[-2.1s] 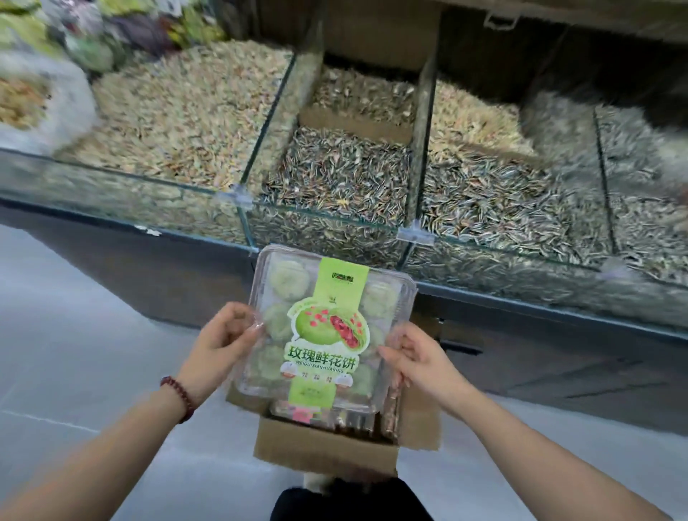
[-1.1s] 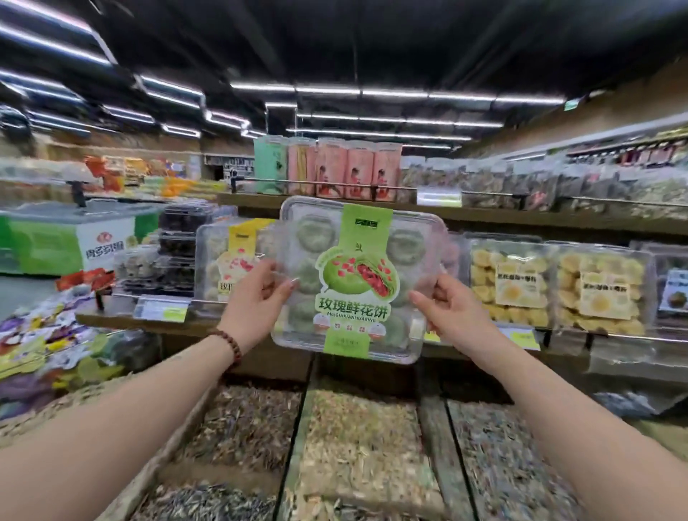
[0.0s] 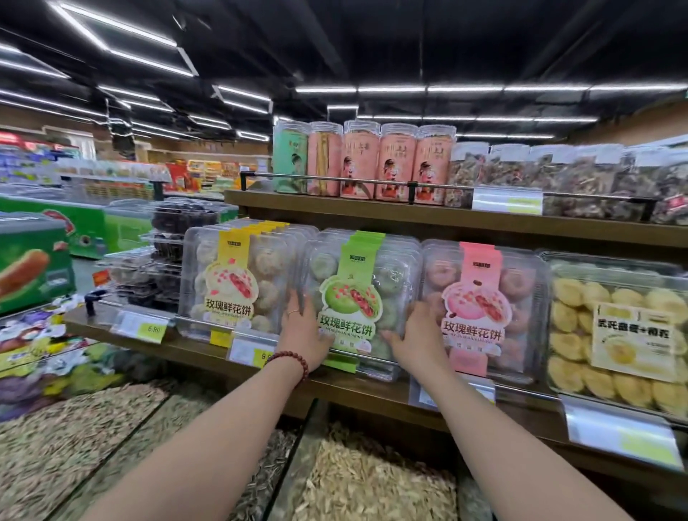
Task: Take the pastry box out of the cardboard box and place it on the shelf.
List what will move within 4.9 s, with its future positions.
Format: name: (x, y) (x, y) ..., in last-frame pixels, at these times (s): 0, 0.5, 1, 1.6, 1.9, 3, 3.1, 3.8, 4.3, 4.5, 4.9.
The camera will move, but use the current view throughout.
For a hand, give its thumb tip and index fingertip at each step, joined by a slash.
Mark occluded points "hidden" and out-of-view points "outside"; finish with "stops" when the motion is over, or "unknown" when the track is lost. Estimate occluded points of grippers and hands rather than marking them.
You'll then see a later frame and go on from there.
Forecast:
left hand: (332, 331)/(308, 290) (240, 358)/(244, 355) outside unknown
right hand: (378, 332)/(408, 310) (348, 363)/(356, 355) outside unknown

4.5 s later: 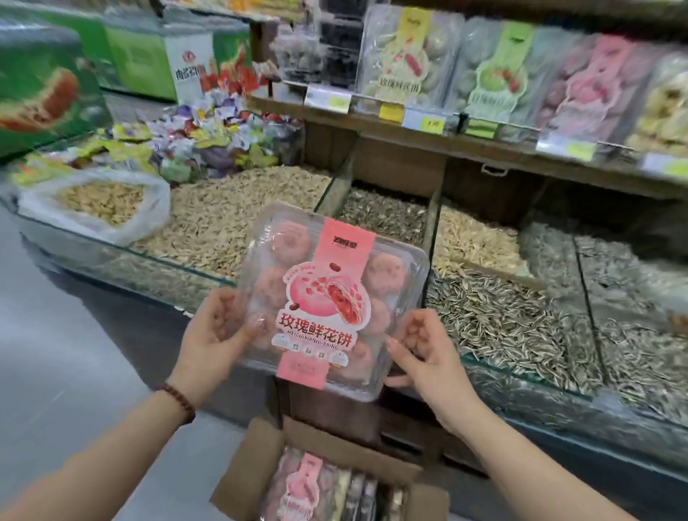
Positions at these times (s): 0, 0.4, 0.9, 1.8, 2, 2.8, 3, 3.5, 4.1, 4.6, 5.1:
pink-label clear pastry box: (326, 301) (502, 157) (658, 69) (608, 91) stops
pink-label clear pastry box: (301, 490) (301, 490) (301, 490) (301, 490) (301, 490) (301, 490) (301, 490) (301, 490) (301, 490) (285, 483) (284, 486)
left hand: (263, 323)/(252, 305) (423, 181)/(414, 157) (585, 98)/(568, 79) (572, 127)/(562, 95) (575, 129)/(559, 108) (452, 167)/(448, 176) (349, 221)/(347, 230) (269, 411)/(265, 423) (280, 502)/(281, 494) (280, 498)/(270, 487) (283, 499)/(267, 496)
right hand: (386, 341)/(397, 330) (538, 214)/(554, 202) outside (615, 122)/(634, 109) (609, 127)/(636, 107) (502, 164)/(498, 163) (403, 215)/(400, 215) (315, 418)/(310, 415) (312, 512)/(311, 505) (310, 518)/(315, 507) (317, 509)/(323, 506)

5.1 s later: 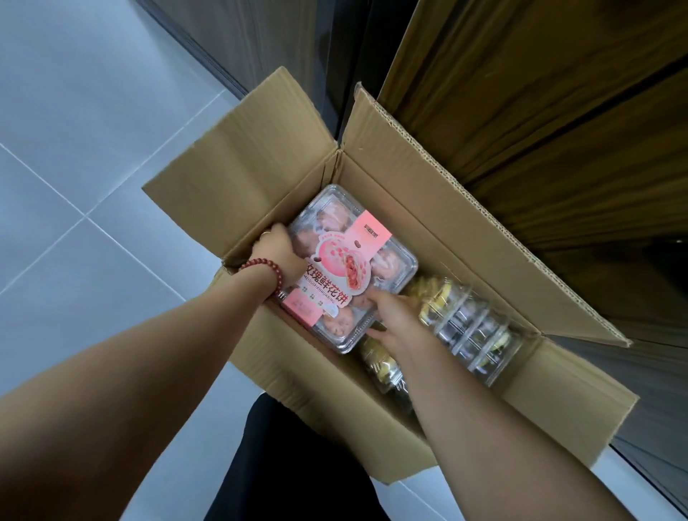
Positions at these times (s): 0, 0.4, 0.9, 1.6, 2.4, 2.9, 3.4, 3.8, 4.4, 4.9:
left hand: (307, 257)/(282, 239) (271, 195)/(260, 200) unknown
right hand: (359, 296)/(367, 295) (440, 305)/(445, 297) unknown

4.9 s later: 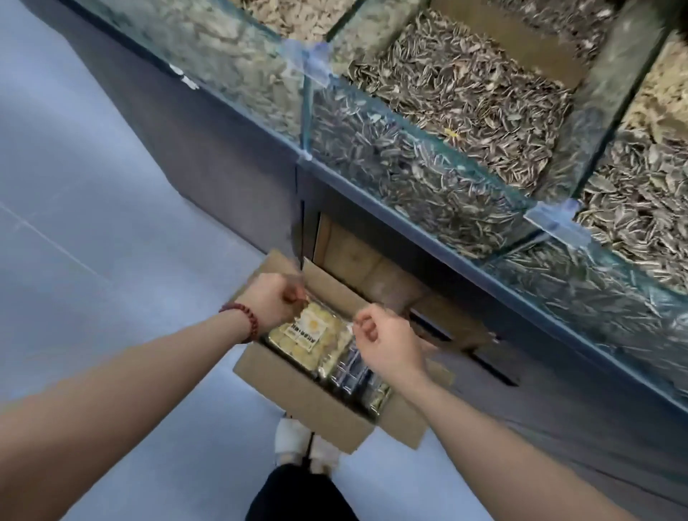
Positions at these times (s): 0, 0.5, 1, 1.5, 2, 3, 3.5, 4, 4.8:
clear box of yellow cookies: (305, 334) (305, 334) (302, 332) (306, 331) (309, 333) (338, 332) hidden hidden hidden
left hand: (293, 307)/(301, 306) (285, 326)/(292, 328) (288, 324)/(284, 318) (292, 333)/(278, 313) (293, 331)/(279, 322) (246, 292)/(237, 305) outside unknown
right hand: (354, 323)/(354, 322) (335, 344)/(333, 341) (305, 349)/(316, 343) (320, 348)/(329, 348) (324, 345)/(329, 345) (409, 332)/(416, 346) outside unknown

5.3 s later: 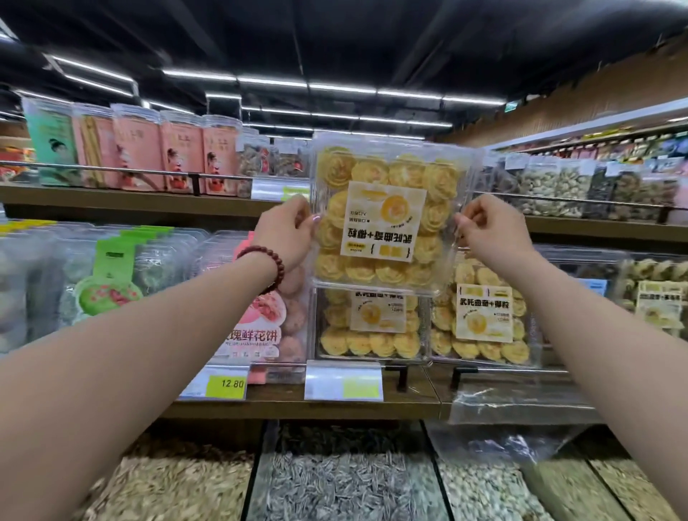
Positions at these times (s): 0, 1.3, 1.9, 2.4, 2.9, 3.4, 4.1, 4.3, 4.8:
clear box of yellow cookies: (387, 218) (410, 258) (408, 280) (374, 308) stops
left hand: (315, 213)/(306, 224) (412, 190)/(408, 185) (370, 300)/(342, 240) (348, 335)/(342, 266) (300, 350)/(300, 334) outside unknown
right hand: (454, 212)/(460, 222) (414, 249)/(425, 191) (433, 287)/(455, 281) (393, 321)/(422, 331) (390, 318)/(403, 306) outside unknown

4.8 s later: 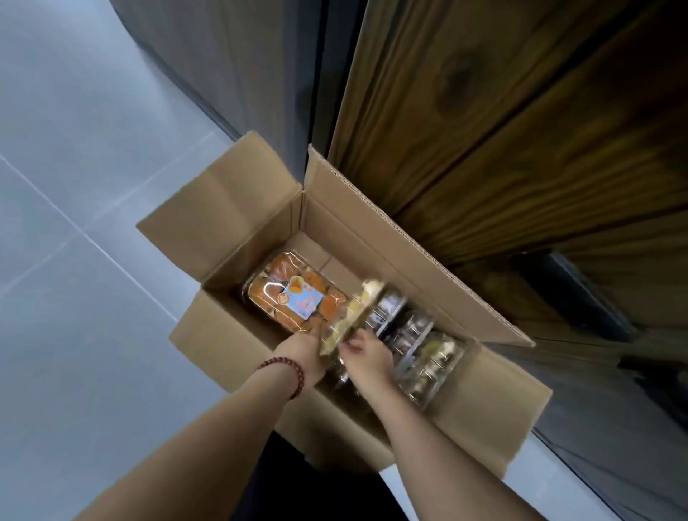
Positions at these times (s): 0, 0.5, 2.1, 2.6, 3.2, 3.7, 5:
clear box of yellow cookies: (350, 319) (371, 333) hidden hidden hidden hidden hidden
left hand: (325, 350)/(321, 322) (343, 371)/(351, 341) unknown
right hand: (341, 342)/(347, 337) (348, 335)/(368, 346) unknown

